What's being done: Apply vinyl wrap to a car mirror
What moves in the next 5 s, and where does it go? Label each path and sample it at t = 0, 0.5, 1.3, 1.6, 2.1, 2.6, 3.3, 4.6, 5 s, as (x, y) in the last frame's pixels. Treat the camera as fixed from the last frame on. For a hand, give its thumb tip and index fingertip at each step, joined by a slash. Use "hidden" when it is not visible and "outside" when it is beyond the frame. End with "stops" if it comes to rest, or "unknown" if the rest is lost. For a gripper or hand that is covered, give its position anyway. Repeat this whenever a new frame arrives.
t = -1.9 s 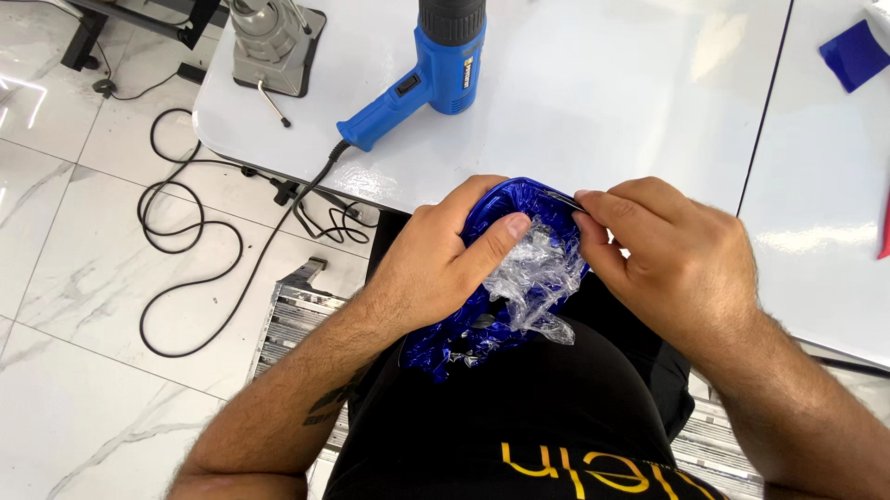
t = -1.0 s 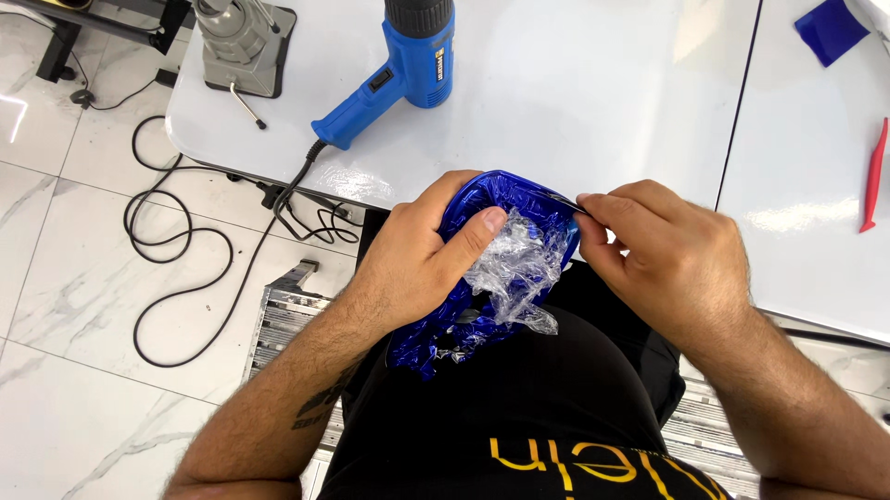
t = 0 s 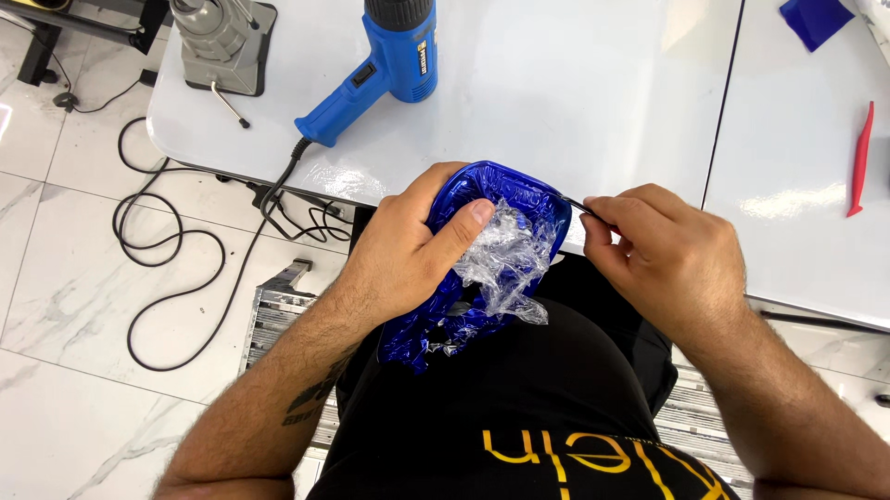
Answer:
blue vinyl-wrapped car mirror housing: (477, 264) (476, 263) (474, 263) (469, 260) (467, 250) (460, 225) (474, 224) (463, 230) (462, 231)
black and red utility knife: (591, 214) (599, 226) (591, 241) (574, 235) (555, 224) (551, 197) (559, 209) (557, 256) (555, 263)
left hand: (485, 204)/(486, 180) (479, 202)/(483, 177) (472, 205)/(475, 179) (455, 203)/(459, 179) (432, 189)/(444, 161) (400, 168)/(411, 135) (405, 204)/(406, 162) (392, 223)/(383, 180) (393, 221)/(381, 172)
right hand: (598, 212)/(591, 207) (600, 223)/(593, 220) (589, 239)/(590, 247) (573, 236)/(581, 244) (552, 226)/(557, 231) (545, 194)/(554, 203) (556, 201)/(562, 211) (551, 245)/(557, 251) (550, 258)/(557, 264)

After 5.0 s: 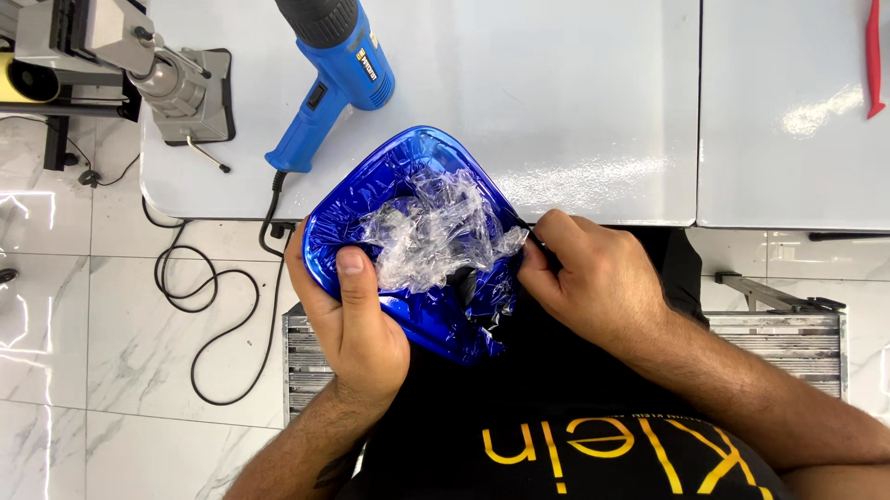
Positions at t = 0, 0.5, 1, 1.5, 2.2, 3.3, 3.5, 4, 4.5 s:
blue vinyl-wrapped car mirror housing: (421, 243) (412, 243) (400, 248) (393, 254) (376, 270) (383, 308) (445, 373) (451, 363) (447, 358)
black and red utility knife: (541, 246) (541, 257) (539, 269) (534, 277) (525, 289) (547, 246) (560, 244) (585, 235) (529, 286)
left hand: (348, 250)/(328, 205) (335, 255)/(317, 213) (325, 266)/(299, 227) (318, 277)/(292, 239) (304, 308)/(267, 270) (322, 384)/(291, 301) (152, 366)/(336, 287) (451, 329)/(486, 264) (451, 320)/(482, 270)
right hand: (534, 242)/(543, 246) (531, 251)/(541, 259) (533, 270)/(555, 278) (531, 282)/(548, 282) (522, 297)/(537, 302) (498, 275)/(542, 268) (507, 289)/(554, 274) (578, 248)/(567, 241) (532, 293)/(515, 264)

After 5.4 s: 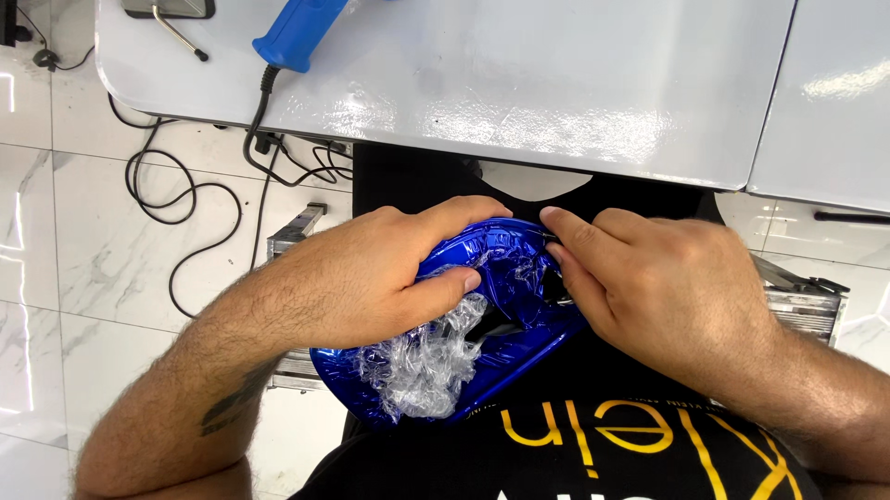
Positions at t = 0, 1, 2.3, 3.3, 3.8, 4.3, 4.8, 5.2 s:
blue vinyl-wrapped car mirror housing: (459, 317) (463, 316) (464, 315) (465, 319) (505, 330) (567, 339) (547, 360) (522, 343)
black and red utility knife: (553, 239) (585, 251) (606, 261) (622, 274) (641, 230) (663, 280) (656, 330) (645, 297)
left hand: (473, 276)/(508, 221) (474, 279)/(512, 223) (471, 278)/(512, 222) (474, 284)/(516, 228) (522, 325)/(526, 228) (564, 353)/(566, 342) (574, 418)/(557, 420) (542, 406)/(515, 434)
right hand: (556, 251)/(551, 211) (589, 263)/(580, 227) (611, 271)/(601, 248) (633, 285)/(617, 273) (597, 255)/(540, 254) (609, 285)/(576, 282) (605, 334)/(574, 327) (600, 308)/(577, 323)

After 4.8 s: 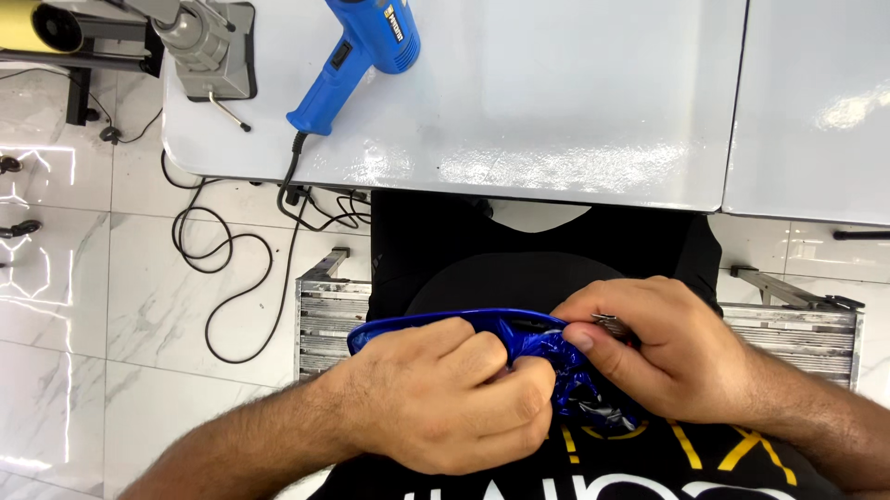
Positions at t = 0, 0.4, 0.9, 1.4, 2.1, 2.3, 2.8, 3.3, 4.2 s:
blue vinyl-wrapped car mirror housing: (521, 354) (503, 343) (497, 348) (509, 347) (506, 348) (509, 346) (505, 357) (498, 352) (486, 357)
black and red utility knife: (616, 328) (605, 300) (594, 290) (625, 306) (586, 275) (606, 280) (569, 274) (571, 258) (532, 279)
left hand: (535, 392)/(525, 398) (516, 390)/(498, 418) (495, 417)/(481, 439) (513, 361)/(511, 367) (518, 380)/(518, 366) (469, 345)/(441, 213) (509, 331)/(476, 305) (504, 322)/(474, 298) (491, 310)/(467, 293)
right hand: (572, 332)/(550, 331) (566, 310)/(554, 328) (556, 306)/(560, 327) (580, 309)/(571, 325) (536, 283)/(540, 302) (552, 281)/(540, 293) (541, 292)/(537, 290) (530, 290)/(537, 282) (547, 291)/(536, 277)

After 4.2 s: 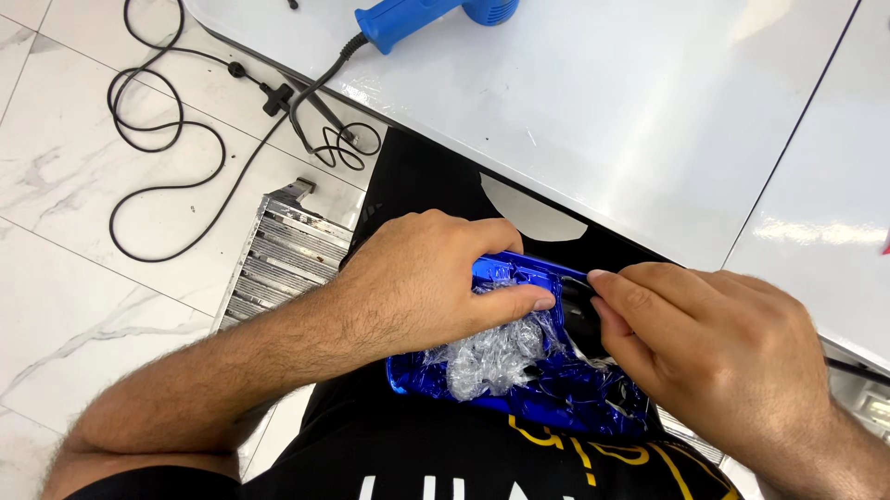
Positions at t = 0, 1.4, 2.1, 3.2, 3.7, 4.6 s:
blue vinyl-wrapped car mirror housing: (520, 344) (521, 344) (574, 368) (547, 348) (539, 339) (513, 346)
black and red utility knife: (591, 283) (618, 299) (676, 302) (683, 316) (641, 271) (533, 268)
left hand: (552, 301)/(512, 274) (542, 297)/(512, 268) (574, 315)/(588, 329) (545, 389)/(561, 318) (533, 305)/(507, 249) (525, 314)/(499, 258)
right hand: (602, 300)/(598, 283) (633, 313)/(632, 300) (627, 306)/(613, 314) (637, 312)/(616, 305) (649, 284)/(648, 270) (549, 289)/(551, 263)

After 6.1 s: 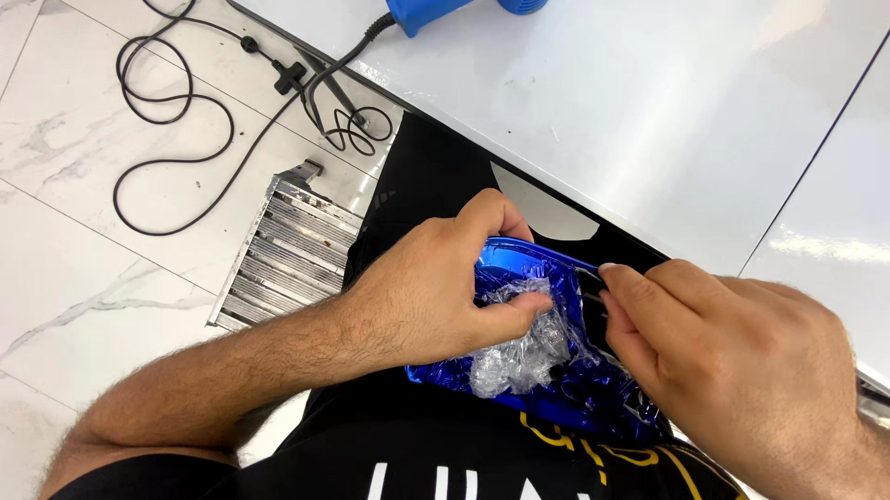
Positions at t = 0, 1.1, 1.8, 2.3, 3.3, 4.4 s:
blue vinyl-wrapped car mirror housing: (538, 342) (572, 346) (597, 363) (561, 356) (572, 352) (577, 339)
black and red utility knife: (598, 278) (693, 281) (668, 328) (685, 312) (712, 310) (690, 279)
left hand: (549, 307)/(522, 251) (553, 316)/(530, 256) (593, 343)/(597, 342) (560, 361)/(551, 387) (552, 249)/(556, 260) (552, 345)/(553, 277)
right hand: (610, 303)/(616, 285) (656, 289)/(660, 256) (629, 333)/(630, 332) (633, 320)/(634, 329) (662, 319)/(653, 323) (647, 297)/(611, 296)

